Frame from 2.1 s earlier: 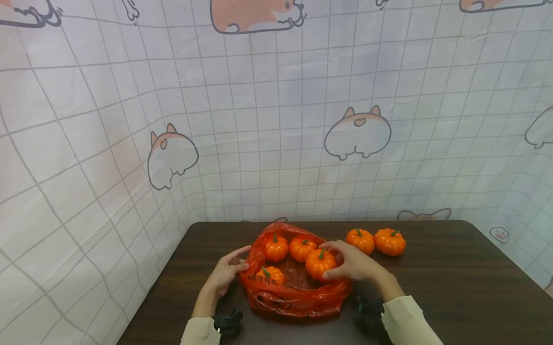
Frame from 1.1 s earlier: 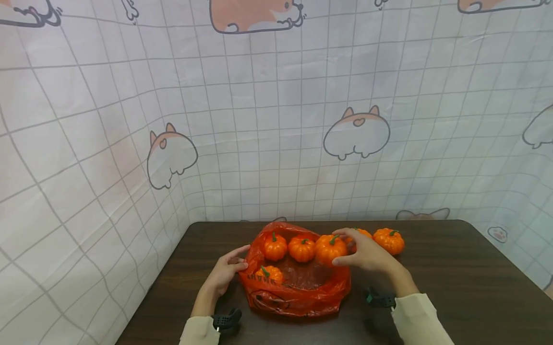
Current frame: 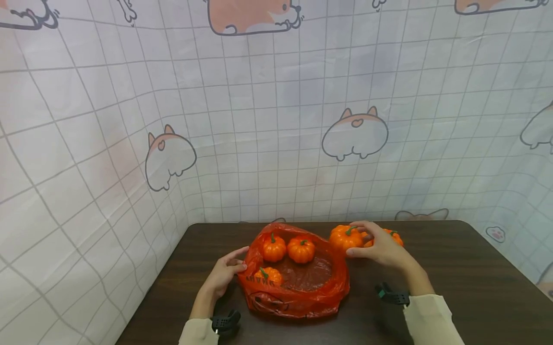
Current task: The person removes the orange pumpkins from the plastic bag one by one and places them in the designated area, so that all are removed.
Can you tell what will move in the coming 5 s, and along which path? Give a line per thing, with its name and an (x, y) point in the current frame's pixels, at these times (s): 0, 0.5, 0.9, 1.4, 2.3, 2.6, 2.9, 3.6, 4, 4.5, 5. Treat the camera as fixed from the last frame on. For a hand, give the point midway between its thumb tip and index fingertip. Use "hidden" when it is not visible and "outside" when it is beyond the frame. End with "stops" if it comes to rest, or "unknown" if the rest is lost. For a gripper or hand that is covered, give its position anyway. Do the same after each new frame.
small orange pumpkin: (347, 240) (355, 236) (363, 232) (374, 228) (397, 225) (404, 226) (409, 227) (420, 235) (421, 240) (420, 244) (418, 244)
right hand: (345, 234) (354, 230) (362, 227) (372, 223) (392, 221) (398, 222) (405, 223) (417, 230) (418, 235) (417, 239) (415, 239)

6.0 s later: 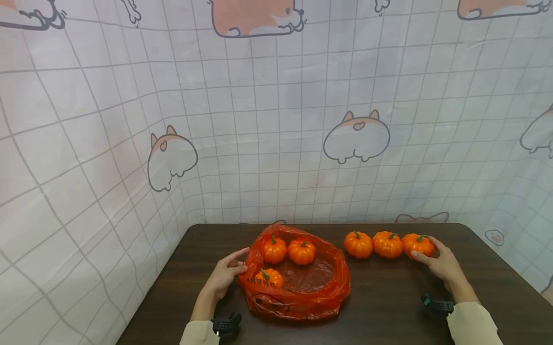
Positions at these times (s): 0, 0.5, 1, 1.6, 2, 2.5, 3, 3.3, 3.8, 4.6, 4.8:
right hand: (416, 239) (415, 239) (416, 240) (425, 241) (427, 234) (390, 214) (347, 221) (329, 230) (305, 246) (280, 261) (277, 264)

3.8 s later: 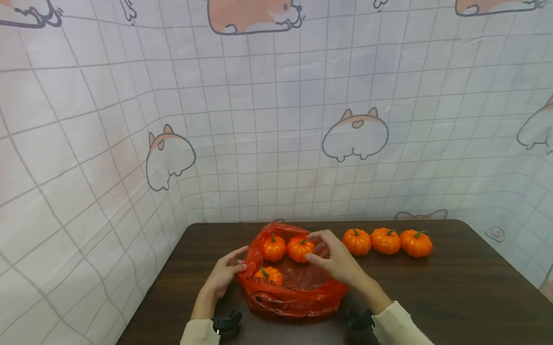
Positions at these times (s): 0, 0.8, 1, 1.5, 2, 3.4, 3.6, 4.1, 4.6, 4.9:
small orange pumpkin: (268, 279) (268, 279) (268, 279) (268, 279) (268, 279) (277, 268) (280, 265) (285, 259) (295, 252) (300, 249)
right hand: (304, 244) (279, 259) (276, 263) (273, 271) (274, 272) (280, 259) (282, 256) (288, 250) (297, 245) (301, 242)

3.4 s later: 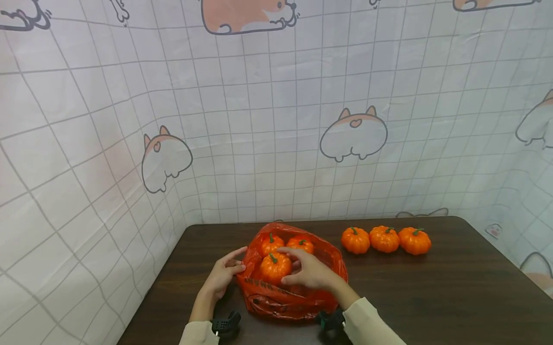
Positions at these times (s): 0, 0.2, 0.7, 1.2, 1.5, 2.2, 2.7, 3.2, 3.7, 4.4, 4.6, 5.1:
small orange pumpkin: (276, 268) (278, 265) (283, 259) (293, 253) (298, 249) (317, 240) (325, 236) (334, 235) (351, 244) (365, 254) (367, 256) (369, 261)
right hand: (278, 260) (280, 257) (286, 251) (295, 246) (299, 243) (318, 235) (327, 231) (334, 231) (351, 239) (364, 247) (366, 249) (368, 254)

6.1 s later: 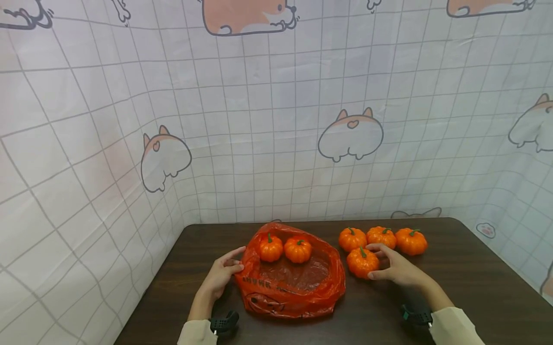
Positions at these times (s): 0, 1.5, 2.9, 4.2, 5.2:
right hand: (362, 257) (362, 257) (364, 246) (298, 240) (295, 250)

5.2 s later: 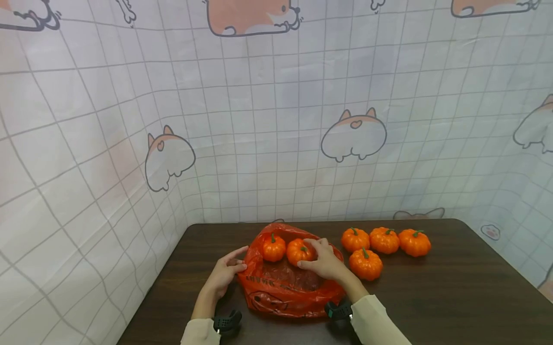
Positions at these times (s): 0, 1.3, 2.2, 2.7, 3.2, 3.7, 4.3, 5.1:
small orange pumpkin: (300, 252) (301, 261) (299, 263) (300, 262) (300, 258) (301, 254) (304, 250) (312, 246)
right hand: (298, 249) (300, 258) (300, 257) (300, 256) (301, 252) (302, 248) (305, 245) (312, 240)

